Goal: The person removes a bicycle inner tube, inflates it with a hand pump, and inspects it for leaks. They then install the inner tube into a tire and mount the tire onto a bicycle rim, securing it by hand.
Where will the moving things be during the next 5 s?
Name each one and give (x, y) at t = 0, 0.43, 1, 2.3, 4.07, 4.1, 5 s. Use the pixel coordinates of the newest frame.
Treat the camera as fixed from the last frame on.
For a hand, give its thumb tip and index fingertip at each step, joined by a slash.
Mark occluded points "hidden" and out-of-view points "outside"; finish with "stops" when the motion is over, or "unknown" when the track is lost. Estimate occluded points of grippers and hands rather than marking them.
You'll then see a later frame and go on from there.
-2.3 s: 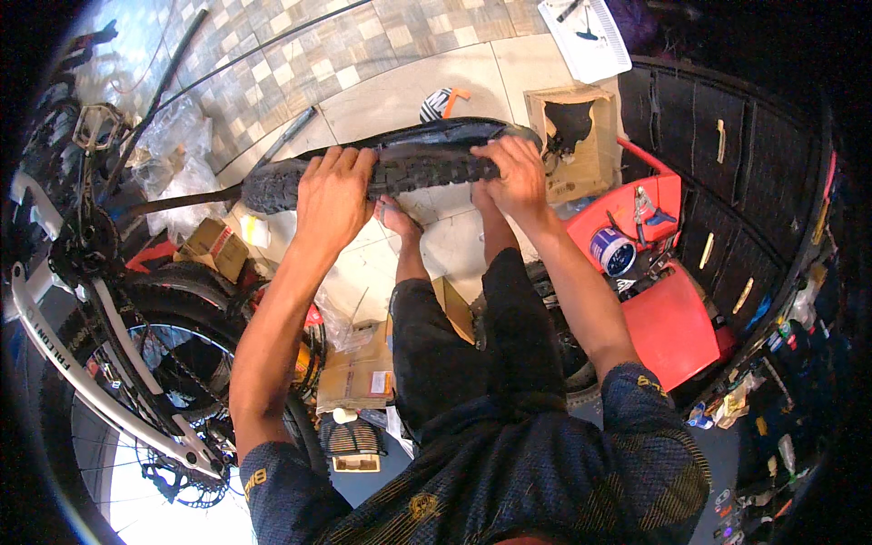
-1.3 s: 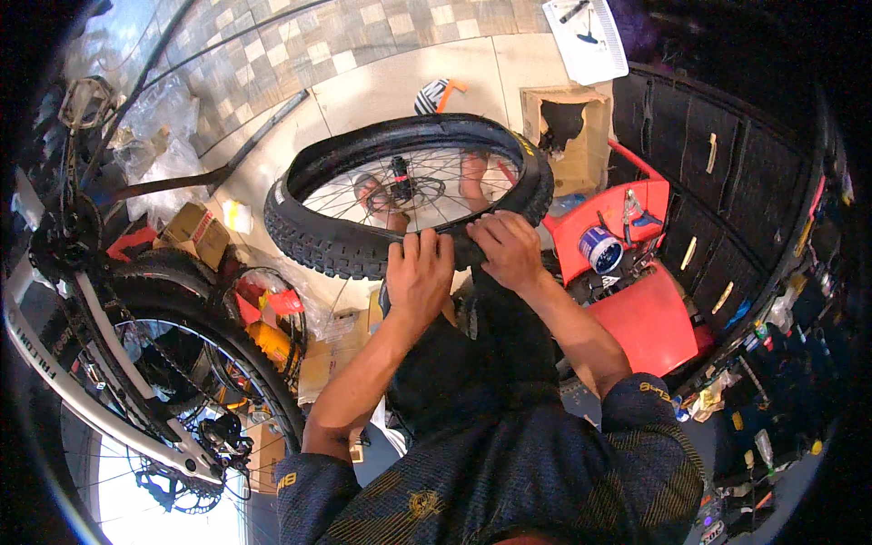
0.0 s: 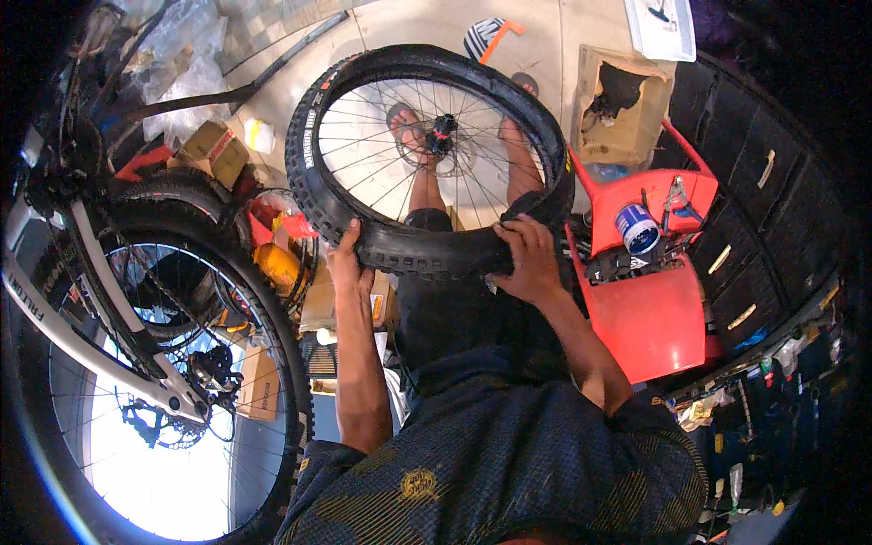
bicycle wheel with black knobby Maxxis tire: (432, 153) (441, 147) (444, 147) (448, 154) (409, 141) (411, 137) (453, 96)
left hand: (355, 220)/(352, 216) (358, 215)/(354, 208) (346, 214)/(350, 205) (361, 229)/(361, 227) (359, 213)/(352, 165) (364, 207)/(362, 161) (439, 117)/(439, 60)
right hand: (498, 265)/(506, 225) (535, 209)/(526, 212) (537, 210)/(540, 202) (564, 179)/(556, 188) (421, 170)/(433, 167) (426, 164)/(437, 161) (509, 94)/(493, 62)

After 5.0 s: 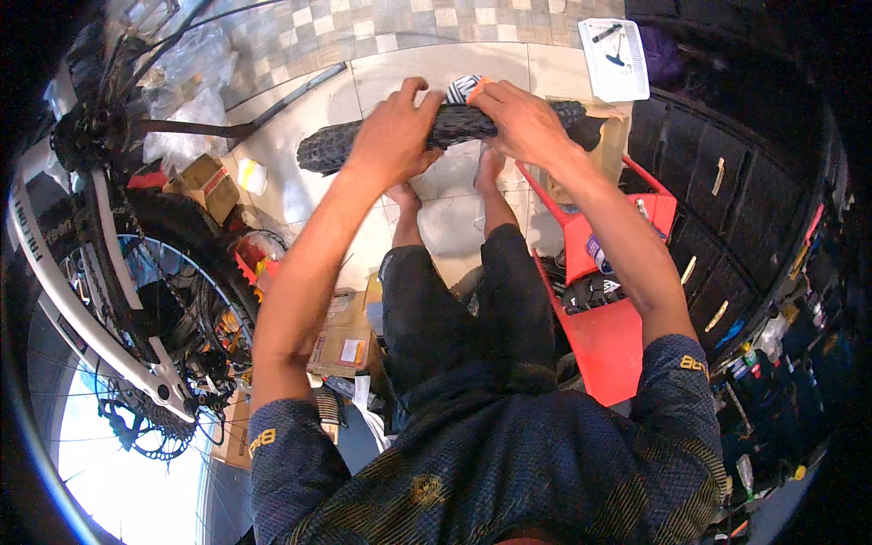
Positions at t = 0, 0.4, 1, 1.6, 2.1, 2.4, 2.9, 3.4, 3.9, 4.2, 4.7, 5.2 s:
bicycle wheel with black knobby Maxxis tire: (447, 131) (445, 126) (441, 114) (470, 131) (421, 91) (422, 69) (422, 80) (438, 93) (425, 51) (421, 45) (476, 96) (432, 105)
left hand: (434, 148)/(438, 100) (411, 152)/(404, 118) (405, 120)/(404, 91) (421, 178)/(414, 137) (396, 114)/(382, 76) (393, 68)/(383, 42) (381, 100)/(389, 70) (386, 130)/(377, 82) (389, 35)/(363, 12) (385, 15)/(366, 1) (416, 156)/(423, 105) (415, 155)/(417, 107)
right hand: (490, 129)/(479, 103) (479, 143)/(470, 103) (458, 101)/(443, 83) (578, 138)/(564, 98) (462, 103)/(453, 64) (463, 53)/(461, 28) (477, 84)/(463, 59) (525, 103)/(526, 59) (416, 27)/(412, 5) (416, 5)/outside (577, 115)/(567, 77) (497, 144)/(483, 94)

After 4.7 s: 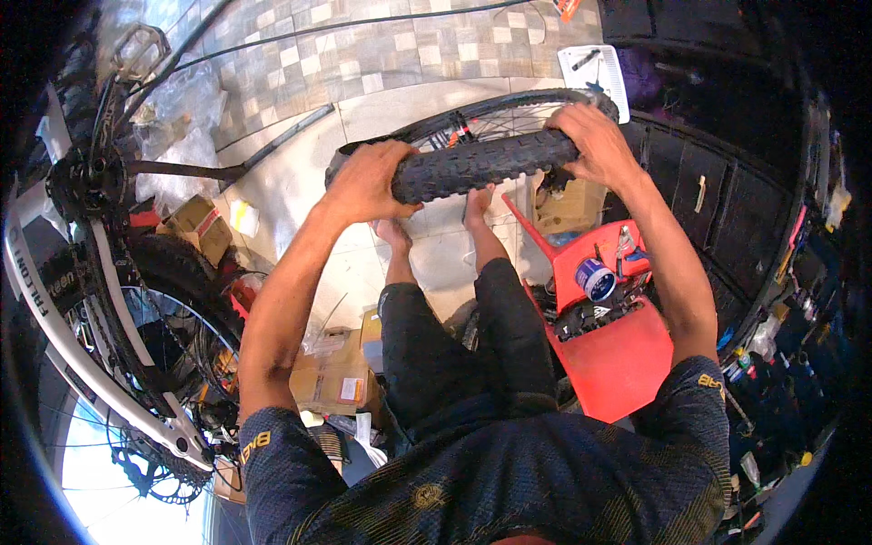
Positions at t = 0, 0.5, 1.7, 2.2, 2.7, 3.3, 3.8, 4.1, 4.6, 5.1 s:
bicycle wheel with black knobby Maxxis tire: (467, 147) (426, 159) (402, 121) (423, 191) (424, 164) (403, 124) (443, 134) (439, 104) (439, 88) (459, 102)
left hand: (411, 208)/(416, 157) (411, 209)/(412, 161) (379, 120)/(377, 100) (407, 295)/(408, 257) (390, 228)/(386, 194) (371, 141)/(366, 107) (408, 170)/(398, 127) (419, 126)/(399, 99) (399, 87)/(396, 70) (442, 126)/(432, 96)
right hand: (563, 159)/(553, 124) (488, 194)/(474, 147) (431, 117)/(419, 87) (498, 281)/(483, 255) (448, 224)/(431, 182) (432, 115)/(416, 93) (480, 160)/(465, 110) (464, 100)/(460, 75) (468, 66)/(455, 50) (501, 107)/(493, 90)

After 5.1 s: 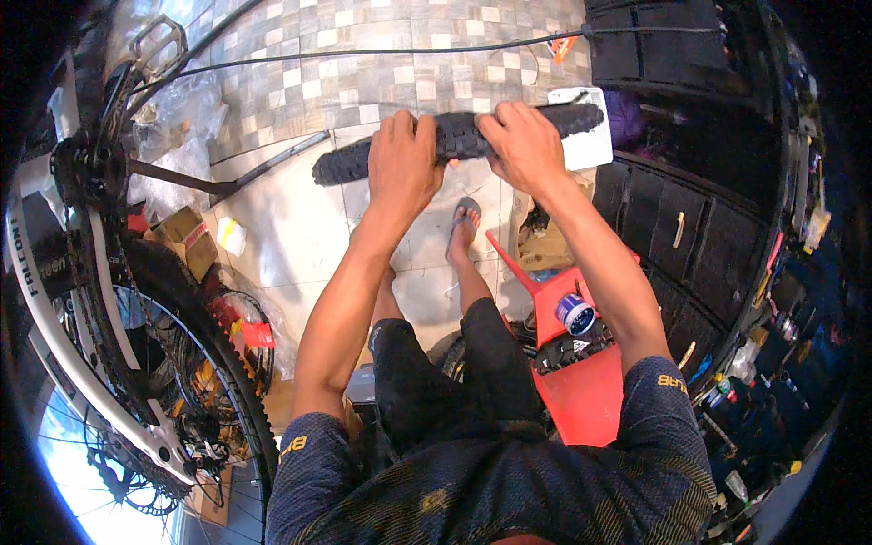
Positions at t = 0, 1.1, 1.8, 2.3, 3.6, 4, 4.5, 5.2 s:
bicycle wheel with black knobby Maxxis tire: (455, 139) (430, 229) (420, 239) (418, 240) (418, 241) (420, 238) (409, 236) (352, 230)
left hand: (437, 161)/(430, 131) (375, 278)/(362, 281) (321, 308)/(344, 311) (323, 311)/(345, 313) (340, 306)/(358, 327) (357, 305)/(363, 331) (351, 304)/(350, 311) (292, 284)/(284, 283)
right hand: (494, 145)/(488, 129) (414, 337)/(415, 315) (372, 323)/(360, 318) (368, 331)/(354, 326) (355, 292)/(356, 282) (395, 334)/(396, 319) (388, 335)/(388, 323) (339, 334)/(337, 308)

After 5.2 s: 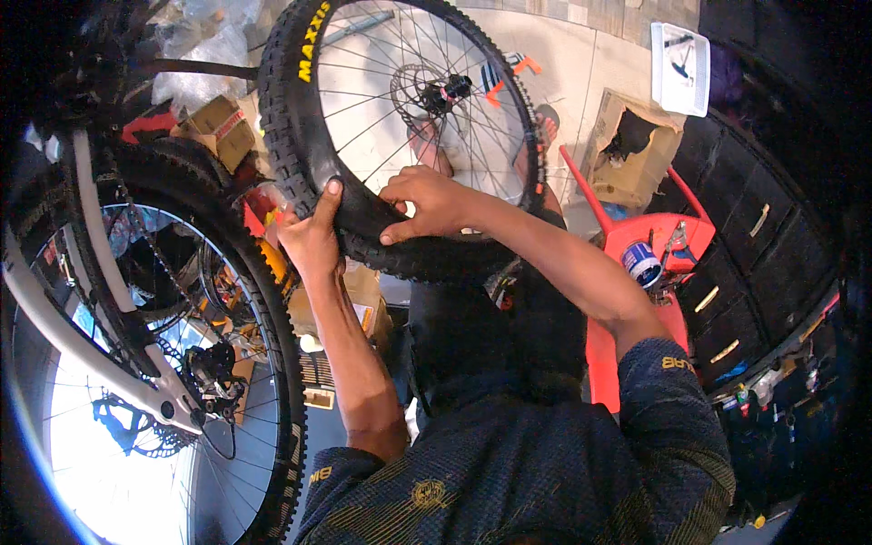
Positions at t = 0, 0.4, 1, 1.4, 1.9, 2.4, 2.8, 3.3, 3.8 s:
bicycle wheel with black knobby Maxxis tire: (420, 120) (422, 75) (444, 59) (446, 56) (454, 63) (467, 83) (461, 103) (458, 101) (446, 104)
left hand: (335, 182)/(326, 179) (356, 124)/(339, 117) (377, 116)/(347, 107) (364, 83)/(345, 87) (435, 24)/(327, 1) (384, 31)/(355, 51) (362, 96)/(351, 106) (381, 150)/(334, 140) (370, 165)/(351, 164)
right hand: (388, 246)/(388, 212) (371, 142)/(370, 94) (373, 95)/(367, 59) (361, 54)/(368, 41) (352, 96)/(364, 78) (371, 139)/(381, 121) (383, 145)/(396, 95) (375, 146)/(378, 127) (364, 157)/(369, 135)

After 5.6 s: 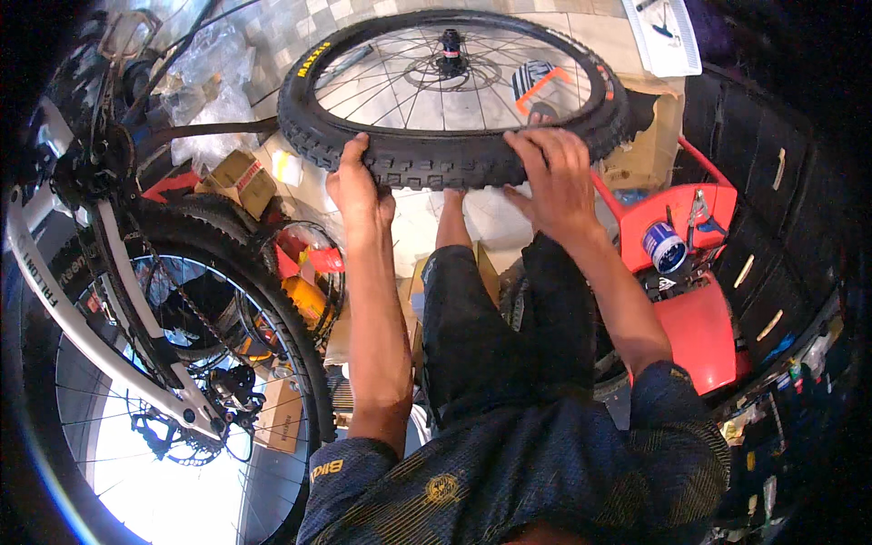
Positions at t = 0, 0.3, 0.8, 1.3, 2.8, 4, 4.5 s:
bicycle wheel with black knobby Maxxis tire: (452, 89) (459, 74) (459, 70) (404, 76) (419, 134) (462, 41) (452, 48)
left hand: (360, 135)/(360, 135) (367, 106)/(367, 106) (372, 96)/(373, 99) (335, 164)/(317, 149) (470, 228)/(471, 177) outside (411, 47)/(415, 20)
right hand: (512, 180)/(510, 138) (545, 140)/(531, 103) (544, 141)/(533, 107) (480, 218)/(475, 172) (546, 211)/(576, 148) (481, 4)/outside (483, 35)/(470, 4)

